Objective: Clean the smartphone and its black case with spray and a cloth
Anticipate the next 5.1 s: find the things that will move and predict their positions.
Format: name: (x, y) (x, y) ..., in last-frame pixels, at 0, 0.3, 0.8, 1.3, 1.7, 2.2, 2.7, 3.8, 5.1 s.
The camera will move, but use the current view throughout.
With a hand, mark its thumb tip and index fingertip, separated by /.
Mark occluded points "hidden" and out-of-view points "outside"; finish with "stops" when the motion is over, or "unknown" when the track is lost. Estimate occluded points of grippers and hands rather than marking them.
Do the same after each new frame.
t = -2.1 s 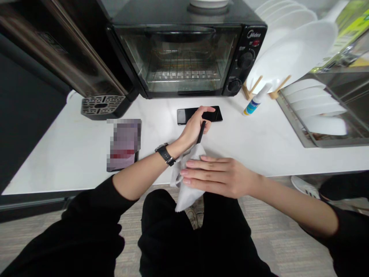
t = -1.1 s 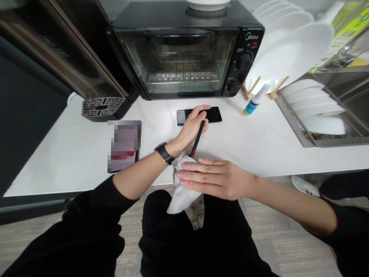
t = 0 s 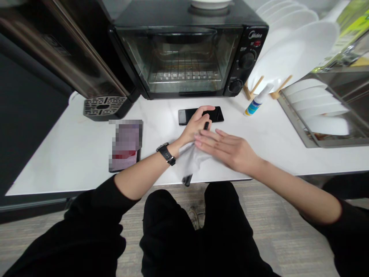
light grey cleaning cloth: (190, 160) (196, 130) (187, 174) (195, 134) (179, 179) (200, 124) (193, 155) (194, 134) (189, 175)
translucent black phone case: (194, 158) (193, 158) (201, 140) (194, 158) (199, 146) (195, 155) (202, 138) (193, 159) (207, 135)
right hand: (212, 152)/(195, 145) (218, 131)/(204, 119) (205, 168)/(188, 163) (216, 136)/(200, 122) (199, 190)/(179, 189) (212, 139)/(202, 124) (207, 170)/(187, 164) (215, 141)/(204, 118) (205, 166)/(191, 165)

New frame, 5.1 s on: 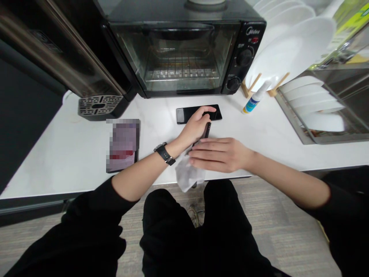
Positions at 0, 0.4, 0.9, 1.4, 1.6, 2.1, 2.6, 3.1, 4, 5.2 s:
light grey cleaning cloth: (188, 174) (212, 97) (228, 90) (215, 98) (221, 94) (221, 108) (213, 92) (214, 103) (213, 106) (213, 108)
translucent black phone case: (205, 134) (201, 89) (199, 99) (201, 154) (201, 154) (188, 131) (195, 123) (208, 131) stops
left hand: (210, 116)/(215, 111) (194, 91)/(204, 80) (199, 99)/(199, 62) (209, 123)/(207, 96) (207, 127)/(191, 127) (197, 107)/(198, 111) (205, 110)/(197, 111) (207, 102)/(221, 125) (200, 97)/(222, 125) (199, 97)/(220, 126)
right hand: (203, 165)/(190, 164) (211, 97)/(211, 107) (242, 81)/(234, 102) (225, 89)/(217, 102) (232, 81)/(228, 103) (224, 79)/(234, 103) (223, 87)/(220, 109) (209, 103)/(215, 112) (208, 107)/(209, 112) (208, 107)/(211, 115)

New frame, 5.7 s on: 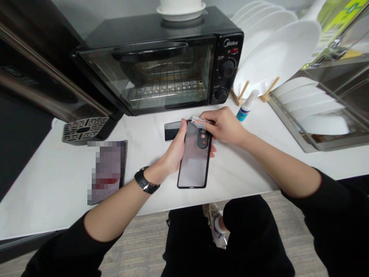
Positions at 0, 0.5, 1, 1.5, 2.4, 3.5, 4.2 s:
right hand: (195, 123)/(202, 129) (193, 122)/(214, 127) (193, 122)/(210, 127) (194, 122)/(207, 129) (195, 124)/(193, 126) (195, 123)/(201, 128) (196, 124)/(195, 127)

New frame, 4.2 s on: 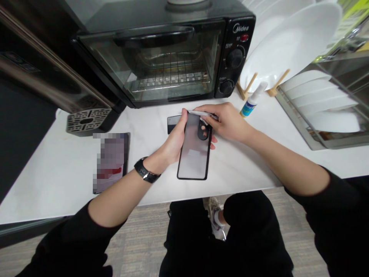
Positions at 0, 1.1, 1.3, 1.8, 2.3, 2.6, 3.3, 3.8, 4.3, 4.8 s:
light grey cleaning cloth: (203, 115) (214, 98) (212, 99) (218, 104) (216, 105) (217, 105) (226, 95) (222, 108) (213, 118) (207, 120)
translucent black phone case: (195, 146) (195, 114) (196, 115) (202, 115) (201, 118) (202, 118) (203, 113) (204, 114) (201, 106) (198, 103)
left hand: (184, 105)/(210, 133) (171, 98)/(216, 117) (174, 98)/(216, 119) (184, 105)/(217, 129) (186, 105)/(217, 129) (187, 106)/(217, 131) (193, 109)/(211, 119) (189, 108)/(210, 116) (186, 102)/(212, 110) (179, 96)/(207, 102)
right hand: (200, 117)/(198, 121) (214, 99)/(213, 117) (210, 101)/(209, 115) (207, 97)/(212, 109) (206, 98)/(209, 114) (207, 95)/(210, 111) (216, 90)/(214, 102) (210, 98)/(212, 103) (201, 113)/(204, 118) (194, 123)/(200, 130)

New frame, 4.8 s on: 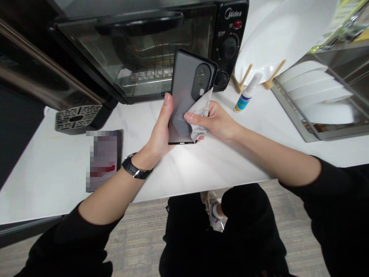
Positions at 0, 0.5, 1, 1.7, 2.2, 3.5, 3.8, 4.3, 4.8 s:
light grey cleaning cloth: (199, 115) (205, 112) (218, 94) (207, 110) (203, 111) (211, 104) (206, 105) (220, 85) (245, 68)
translucent black phone case: (190, 97) (191, 106) (195, 109) (189, 107) (188, 108) (192, 115) (189, 113) (190, 104) (189, 118)
left hand: (170, 90)/(200, 96) (176, 95)/(203, 105) (180, 98)/(208, 110) (176, 96)/(204, 105) (179, 100)/(204, 108) (187, 102)/(211, 121) (183, 102)/(209, 125) (177, 96)/(209, 121) (195, 112)/(198, 121)
right hand: (185, 117)/(194, 125) (193, 100)/(196, 112) (208, 80)/(209, 92) (194, 98)/(198, 108) (193, 99)/(195, 110) (199, 92)/(200, 98) (191, 103)/(189, 108) (213, 75)/(215, 89) (249, 69)/(237, 68)

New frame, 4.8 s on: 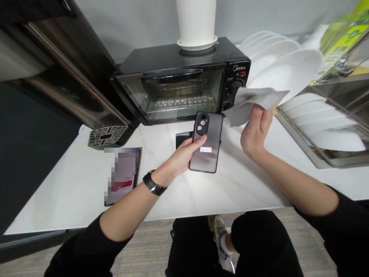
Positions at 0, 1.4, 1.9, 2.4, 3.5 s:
light grey cleaning cloth: (251, 103) (224, 110) (225, 123) (224, 122) (207, 139)
translucent black phone case: (206, 142) (193, 134) (210, 166) stops
black smartphone: (184, 139) (184, 139) (199, 136) (202, 136) (205, 152)
left hand: (208, 135)/(210, 142) (189, 133)/(195, 123) (211, 154)/(215, 140) (202, 147)/(200, 126) (202, 132)/(216, 131)
right hand: (255, 105)/(244, 102) (239, 103)/(229, 107) (241, 103)/(234, 103) (229, 112)/(227, 104) (210, 129)/(206, 120)

